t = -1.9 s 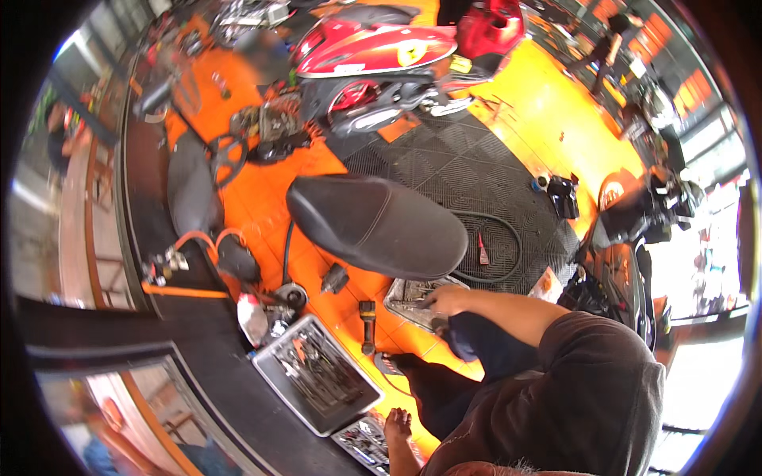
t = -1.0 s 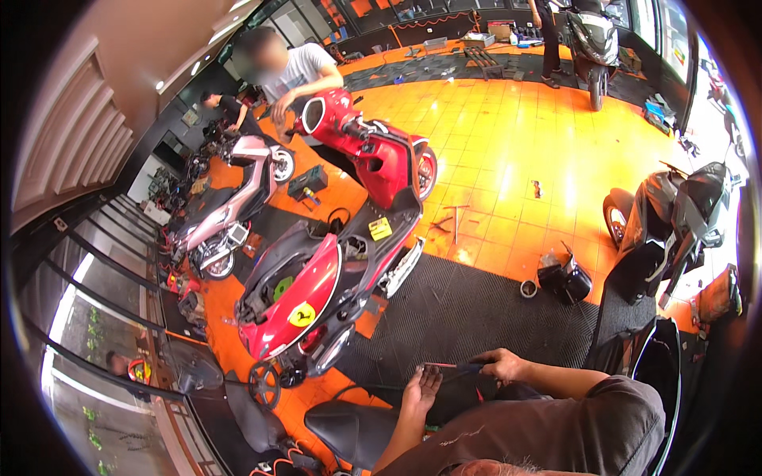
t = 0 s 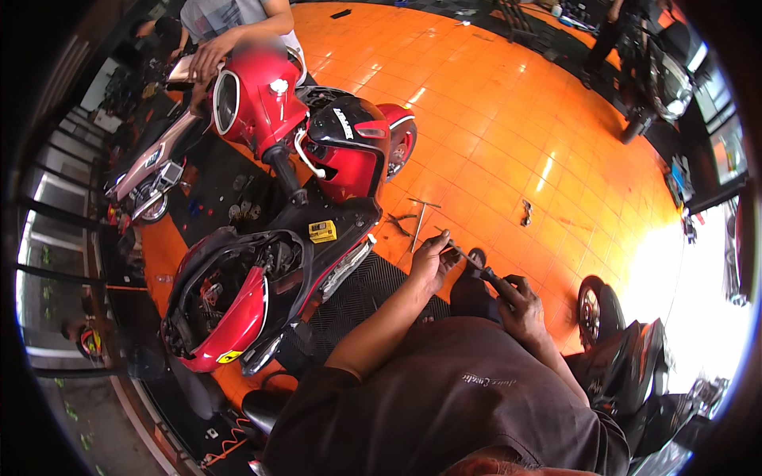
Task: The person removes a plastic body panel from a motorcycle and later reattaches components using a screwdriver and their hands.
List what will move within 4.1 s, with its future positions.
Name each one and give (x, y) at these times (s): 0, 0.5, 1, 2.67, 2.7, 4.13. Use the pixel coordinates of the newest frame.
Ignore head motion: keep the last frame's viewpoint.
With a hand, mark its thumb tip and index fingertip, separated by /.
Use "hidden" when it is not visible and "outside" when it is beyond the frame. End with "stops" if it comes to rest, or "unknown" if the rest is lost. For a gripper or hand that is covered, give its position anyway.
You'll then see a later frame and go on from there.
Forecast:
blue-handled screwdriver: (480, 269) (492, 108) (392, 63) (303, 101) stops
left hand: (444, 234)/(445, 239) (443, 94)/(442, 94) (373, 69)/(366, 71) (284, 111)/(272, 125) (284, 111)/(273, 126) (290, 113)/(291, 116)
right hand: (503, 302)/(499, 279) (517, 126)/(508, 115) (417, 60)/(402, 53) (314, 85)/(305, 93) (316, 85)/(305, 92) (304, 89)/(305, 93)

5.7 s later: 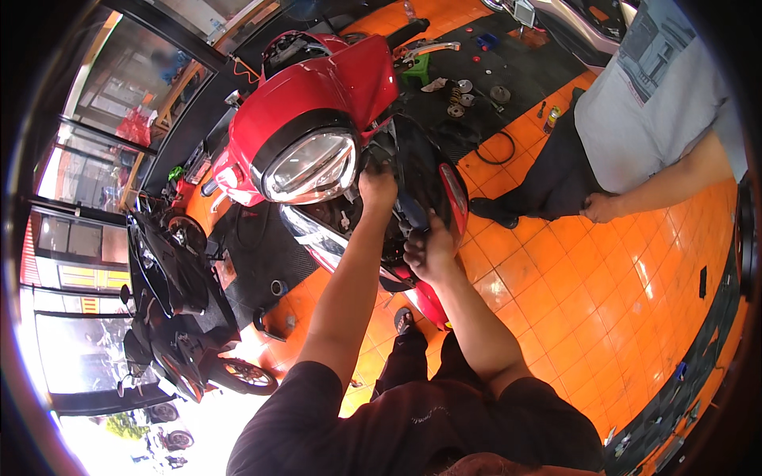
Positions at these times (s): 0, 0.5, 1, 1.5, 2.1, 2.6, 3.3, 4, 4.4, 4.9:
blue-handled screwdriver: (405, 202) (410, 197) (419, 200) (470, 249) (409, 288) (385, 301) (363, 276) stops
left hand: (382, 161)/(379, 156) (389, 158)/(386, 152) (402, 169)/(401, 167) (410, 270)/(411, 258) (296, 300)/(299, 299) (336, 265)/(340, 255) (362, 256)/(361, 225) (365, 256)/(361, 232) (360, 256)/(358, 230) (358, 242)/(362, 224)
right hand: (420, 214)/(405, 220) (425, 206)/(410, 212) (409, 209)/(412, 198) (494, 260)/(482, 256) (411, 388)/(409, 404) (383, 311)/(389, 310) (351, 275)/(352, 268) (351, 247)/(351, 246) (335, 345)/(362, 354) (353, 271)/(364, 279)

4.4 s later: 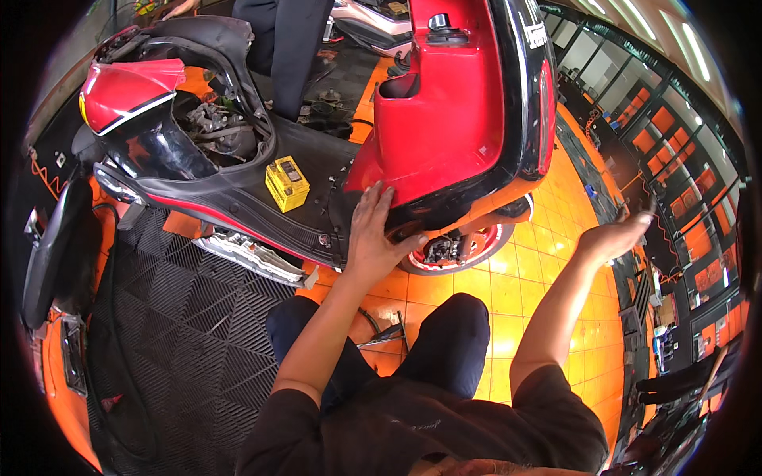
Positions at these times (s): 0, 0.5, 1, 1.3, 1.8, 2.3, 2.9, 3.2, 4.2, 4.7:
red and black front fairing panel: (482, 143) (474, 150) (472, 158) (438, 182) (391, 215) (391, 215) (391, 215) (391, 215) (426, 139) (417, 130)
left hand: (421, 235)/(389, 190) (387, 228)/(369, 197) (369, 280)/(350, 255) (354, 277)/(349, 255) (278, 231)/(279, 226) (272, 341)/(272, 340) (293, 272)/(293, 263) (343, 253)/(327, 229) (405, 287)/(400, 268) (382, 287)/(381, 265)
right hand: (652, 220)/(650, 195) (535, 156)/(562, 139) (445, 239)/(421, 228) (440, 236)/(417, 219) (397, 269)/(376, 270) (314, 337)/(309, 324) (309, 270)/(315, 252) (350, 295)/(347, 292) (366, 261)/(366, 253) (363, 263)/(359, 262)

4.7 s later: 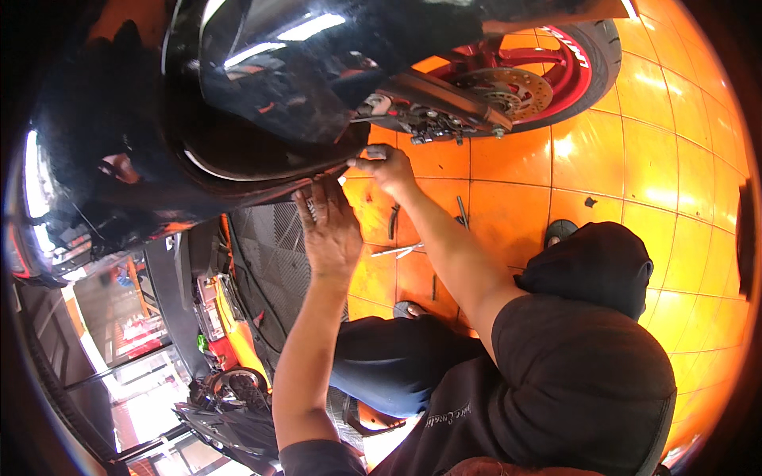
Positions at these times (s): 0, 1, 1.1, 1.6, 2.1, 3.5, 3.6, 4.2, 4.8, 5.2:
red and black front fairing panel: (107, 155) (117, 156) (127, 138) (120, 160) (109, 157) (104, 157) (105, 146) (106, 157) (103, 154) (105, 164)
left hand: (348, 208)/(332, 180) (353, 188)/(341, 160) (367, 177)/(355, 149) (360, 195)/(348, 165) (362, 192)/(344, 160) (240, 170)/(147, 228) (248, 155)/(157, 240) (297, 161)/(202, 220) (295, 157)/(208, 209) (301, 162)/(217, 209)
right hand: (355, 160)/(367, 151) (371, 139)/(370, 134) (387, 126)/(385, 122) (364, 150)/(358, 147) (366, 139)/(362, 140) (227, 162)/(215, 140) (229, 159)/(217, 139) (364, 143)/(358, 144) (363, 147)/(362, 152) (356, 144)/(361, 149)

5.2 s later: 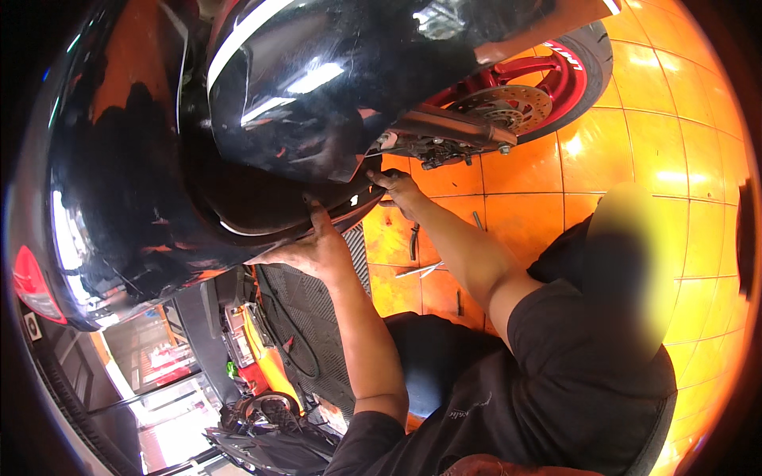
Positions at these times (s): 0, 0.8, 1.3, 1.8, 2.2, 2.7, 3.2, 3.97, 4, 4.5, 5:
red and black front fairing panel: (129, 214) (113, 204) (124, 195) (101, 207) (107, 207) (116, 200) (117, 199) (113, 223) (114, 223) (131, 199) (272, 136)
left hand: (316, 200)/(241, 249) (304, 201)/(237, 261) (308, 191)/(237, 250) (309, 195)/(237, 263) (332, 194)/(256, 249) (346, 203)/(272, 246) (349, 193)/(275, 242) (323, 189)/(269, 246) (323, 190)/(269, 248) (320, 237)/(306, 226) (343, 216)/(318, 214)
right hand: (367, 173)/(373, 176) (235, 271)/(237, 208) (382, 182)/(386, 173) (382, 169)/(367, 176) (389, 164)/(374, 170) (352, 191)/(367, 167) (346, 190)/(365, 159) (374, 166)/(357, 170) (373, 164)/(354, 168) (371, 150)/(351, 151) (365, 156)/(365, 148)

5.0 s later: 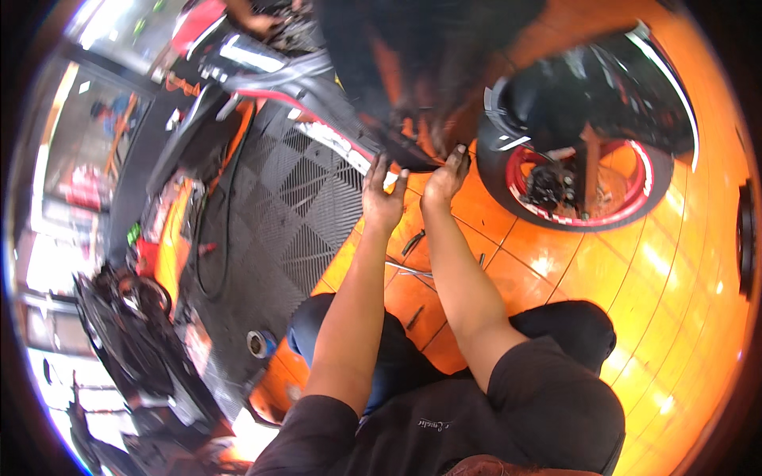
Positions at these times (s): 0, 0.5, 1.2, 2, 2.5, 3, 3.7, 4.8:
red and black front fairing panel: (411, 65) (490, 10) (505, 12) (464, 7) outside outside (391, 72) (494, 43)
left hand: (404, 174)/(381, 154) (381, 171)/(400, 165) (388, 160)/(405, 173) (423, 105)/(375, 65) (474, 67)/outside (405, 86)/(302, 31) (351, 118)/(343, 100) (400, 133)/(415, 140)
right hand: (463, 148)/(457, 142) (412, 162)/(471, 131) (421, 163)/(472, 138) (493, 97)/(497, 54) (416, 222)/(429, 217) (451, 172)/(440, 171) (472, 146)/(448, 133) (464, 131)/(439, 133)

